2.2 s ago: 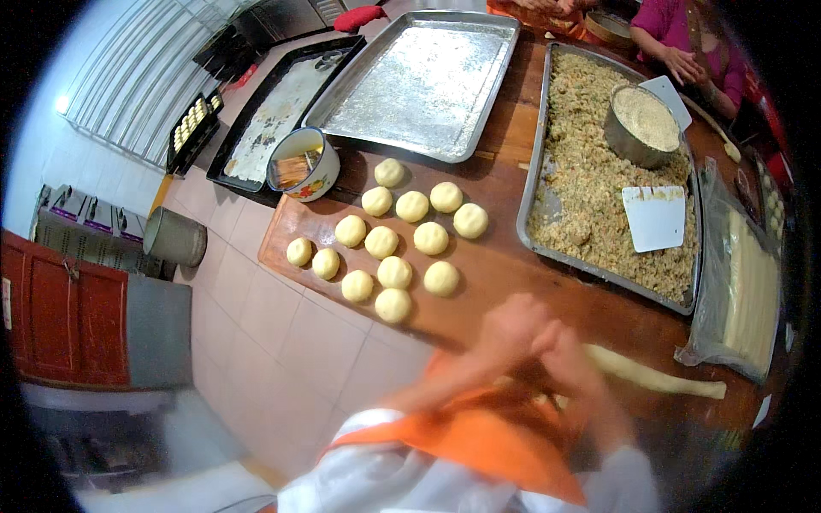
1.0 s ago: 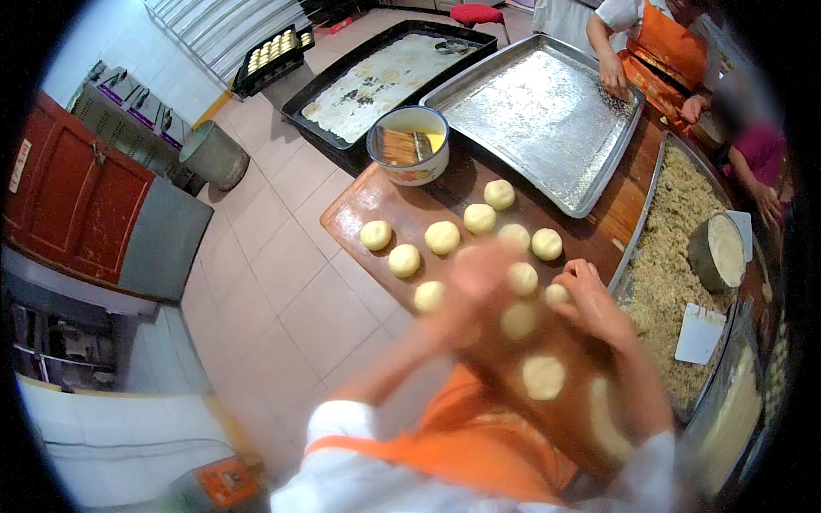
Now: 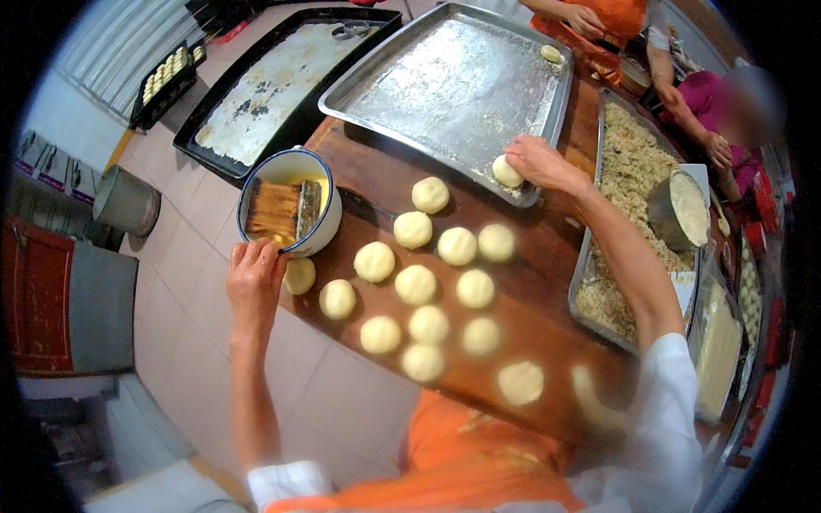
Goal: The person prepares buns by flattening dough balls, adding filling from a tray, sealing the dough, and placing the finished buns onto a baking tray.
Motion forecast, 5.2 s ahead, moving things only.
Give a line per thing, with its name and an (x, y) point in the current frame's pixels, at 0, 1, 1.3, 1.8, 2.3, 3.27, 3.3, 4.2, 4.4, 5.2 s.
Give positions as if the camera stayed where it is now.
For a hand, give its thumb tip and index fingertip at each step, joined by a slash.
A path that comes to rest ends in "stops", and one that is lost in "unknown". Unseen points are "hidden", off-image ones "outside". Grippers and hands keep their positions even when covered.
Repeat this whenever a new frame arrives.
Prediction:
round dough bun: (508, 171) (526, 219) stops
round dough bun: (495, 242) (462, 138) (476, 190) stops
round dough bun: (412, 230) (422, 221) (417, 115) (428, 167) stops
round dough bun: (430, 195) (430, 195) (430, 195) (423, 192) (378, 92) (379, 147) stops
round dough bun: (375, 262) (375, 262) (375, 262) (375, 262) (436, 210) (533, 132) (546, 176) stops
round dough bun: (416, 285) (416, 285) (416, 285) (416, 285) (416, 285) (416, 285) (416, 285) (423, 279) (396, 274) (412, 110)
round dough bun: (457, 246) (457, 246) (457, 246) (457, 246) (457, 246) (457, 246) (457, 246) (449, 245) (455, 221) (476, 142)
left hand: (281, 257)/(277, 245) (419, 237)/(425, 198) (417, 127)/(424, 102) (385, 219)/(396, 190) (380, 274)/(389, 245) (518, 143)/(523, 119) (513, 140)/(515, 118) (431, 289)/(419, 262) (414, 278)/(394, 249) (417, 126)/(410, 100)
right hand: (506, 159)/(507, 155) (467, 155)/(458, 126) (478, 158)/(468, 132) (432, 212)/(419, 193) (379, 109)/(373, 84) (571, 150)/(563, 132) (561, 163)/(555, 145) (483, 266)/(461, 252) (459, 253)/(438, 247) (484, 161)/(469, 124)

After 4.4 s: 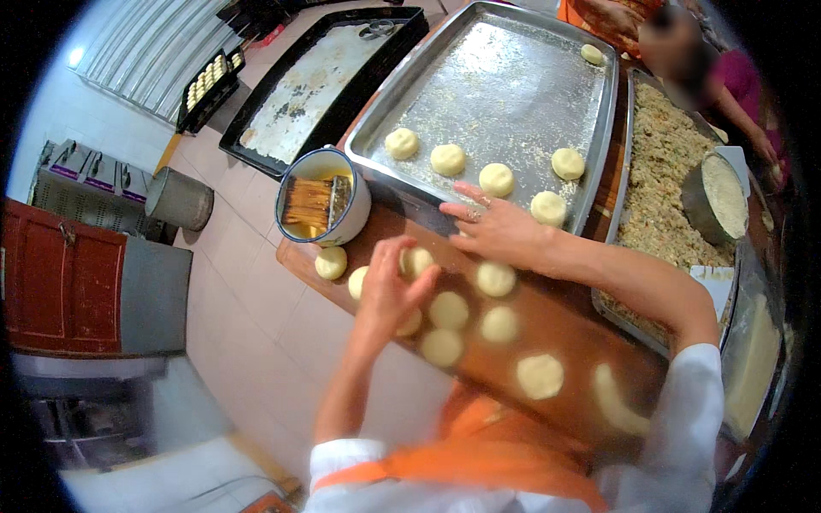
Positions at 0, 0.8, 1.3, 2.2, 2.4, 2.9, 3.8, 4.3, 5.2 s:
round dough bun: (416, 262) (433, 103) stops
round dough bun: (477, 211) (498, 132) (473, 119) stops
round dough bun: (495, 277) (495, 277) (495, 277) (523, 143) stops
round dough bun: (361, 282) (361, 282) (372, 283) (372, 274) (411, 252) (587, 114) (581, 120) stops
round dough bun: (499, 323) (499, 323) (499, 323) (499, 323) (499, 323) (499, 323) (495, 334) (542, 103) (542, 104)
round dough bun: (407, 321) (407, 321) (407, 321) (407, 321) (407, 321) (411, 315) (412, 314) (381, 309) (501, 93)
left hand: (433, 266)/(414, 238) (439, 118)/(431, 94) (380, 297)/(374, 270) (388, 293)/(371, 251) (428, 277)/(409, 220) (433, 301)/(424, 263) (412, 338)/(420, 307) (393, 323)/(376, 286) (499, 99)/(501, 68)
right hand: (483, 243)/(462, 236) (505, 149)/(487, 113) (493, 148)/(475, 120) (534, 155)/(518, 121) (527, 171)/(510, 128) (575, 122)/(571, 105) (518, 334)/(492, 319) (535, 124)/(533, 93) (575, 134)/(567, 115)

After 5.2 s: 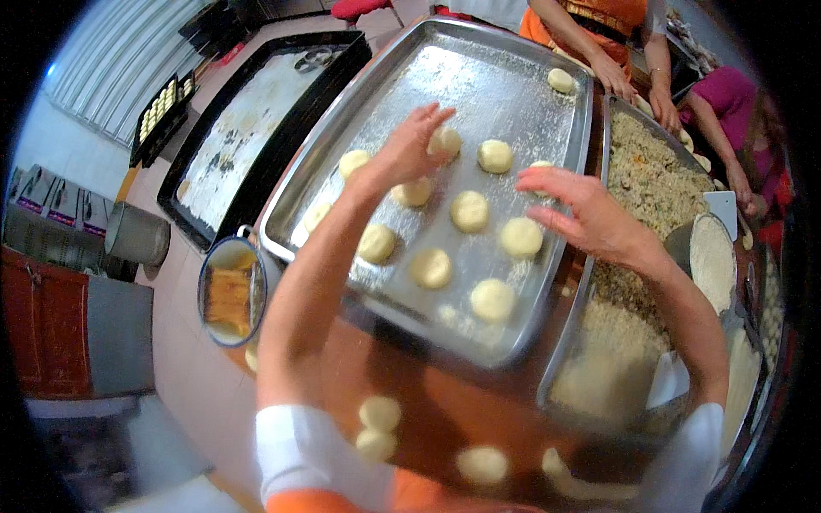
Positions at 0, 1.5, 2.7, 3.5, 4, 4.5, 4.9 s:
round dough bun: (380, 413) (380, 120) (383, 134) stops
round dough bun: (253, 357) (313, 370) (556, 137) (559, 152) stops
round dough bun: (375, 444) (375, 444) (387, 446) (429, 420) (524, 115) (500, 121) (515, 136)
left hand: (441, 150)/(445, 111) (341, 379)/(296, 348) (393, 453)/(380, 428) (443, 426)/(410, 386) (391, 406)/(369, 381) (391, 405)/(375, 384) (311, 376)/(290, 364)
right hand: (530, 209)/(522, 183) (390, 128)/(393, 104) (562, 117)/(558, 107) (466, 448)/(452, 402) (515, 127)/(514, 107) (511, 126)/(510, 119) (495, 353)/(484, 328)

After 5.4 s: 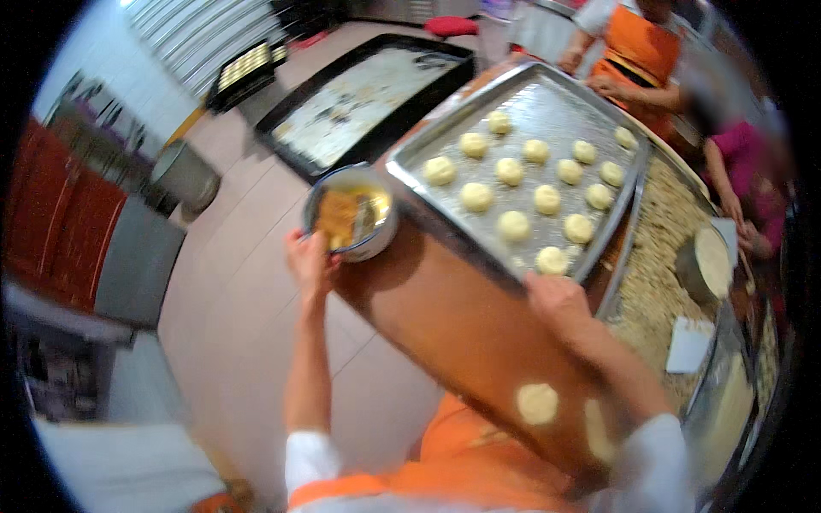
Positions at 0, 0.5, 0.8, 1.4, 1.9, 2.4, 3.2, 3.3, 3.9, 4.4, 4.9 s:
dough wrapper for a bun: (536, 403) (536, 403) (536, 403) (541, 414) (548, 399) (575, 391) (616, 342) (619, 341) (643, 310) (657, 328) (662, 315)
left hand: (321, 231)/(307, 229) (302, 247)/(291, 247) (373, 291)/(364, 283) (531, 409)/(539, 392) (543, 400)/(546, 370) (571, 372)/(580, 368) (609, 325)/(615, 308) (610, 320)/(617, 308) (628, 282)/(636, 277) (653, 285)/(650, 275) (641, 278)/(651, 283)
right hand: (538, 289)/(534, 285) (542, 318)/(534, 298) (545, 313)/(537, 292) (614, 420)/(615, 411) (622, 349)/(630, 337) (607, 342)/(612, 334) (644, 302)/(635, 312) (650, 298)/(637, 315) (639, 328)/(651, 304) (648, 334)/(658, 308) (655, 331)/(666, 319)

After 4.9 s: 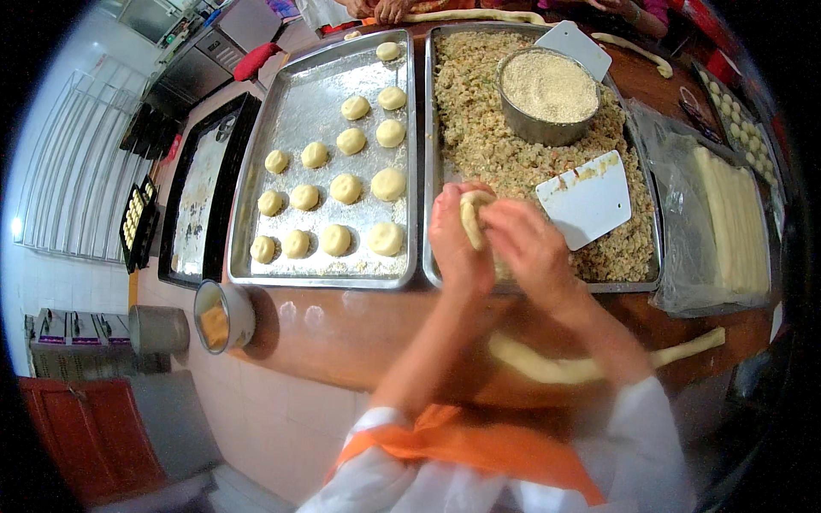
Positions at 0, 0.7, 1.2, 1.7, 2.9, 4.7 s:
dough wrapper for a bun: (475, 218) (508, 214) (466, 181) (489, 224) (505, 305) (490, 351)
left hand: (441, 191)/(468, 181) (480, 231)/(478, 184) (439, 162)/(461, 156) (458, 192)/(486, 186) (483, 293)/(504, 270) (508, 357)/(513, 320)
right hand: (494, 232)/(492, 214) (514, 227)/(507, 211) (505, 176)/(490, 160) (480, 220)/(481, 188) (492, 299)/(484, 281) (484, 367)/(467, 319)

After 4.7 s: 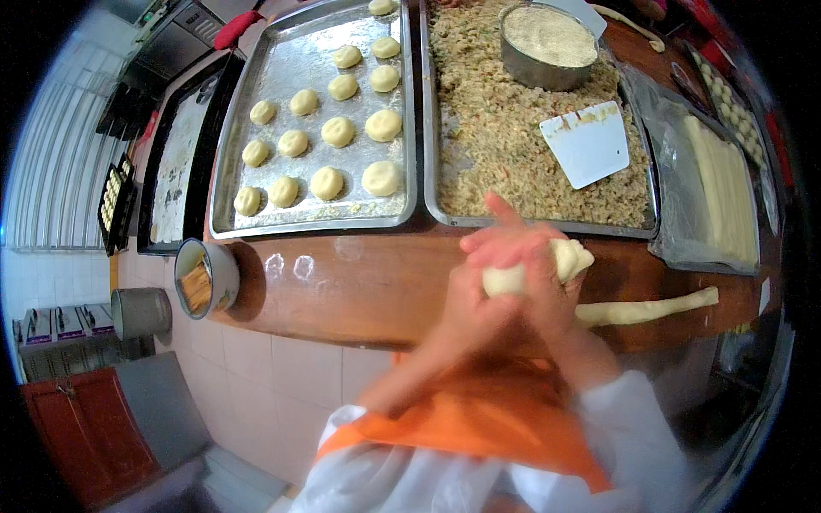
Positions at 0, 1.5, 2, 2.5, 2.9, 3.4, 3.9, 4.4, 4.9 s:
dough wrapper for a bun: (511, 277) (498, 292) (483, 293) (450, 264) (450, 270) (450, 284) (445, 274) (348, 285) (354, 283)
left hand: (529, 283)/(527, 249) (498, 312)/(489, 271) (468, 299)/(484, 273) (441, 282)/(425, 231) (432, 265)/(440, 237) (424, 260)/(432, 245) (460, 284)/(439, 240) (367, 311)/(340, 276) (365, 311)/(344, 277)
right hand: (509, 290)/(487, 238) (520, 254)/(460, 259) (478, 257)/(448, 242) (484, 269)/(470, 238) (487, 277)/(477, 256) (483, 291)/(473, 274) (486, 306)/(491, 305) (531, 260)/(544, 241) (532, 263)/(542, 243)

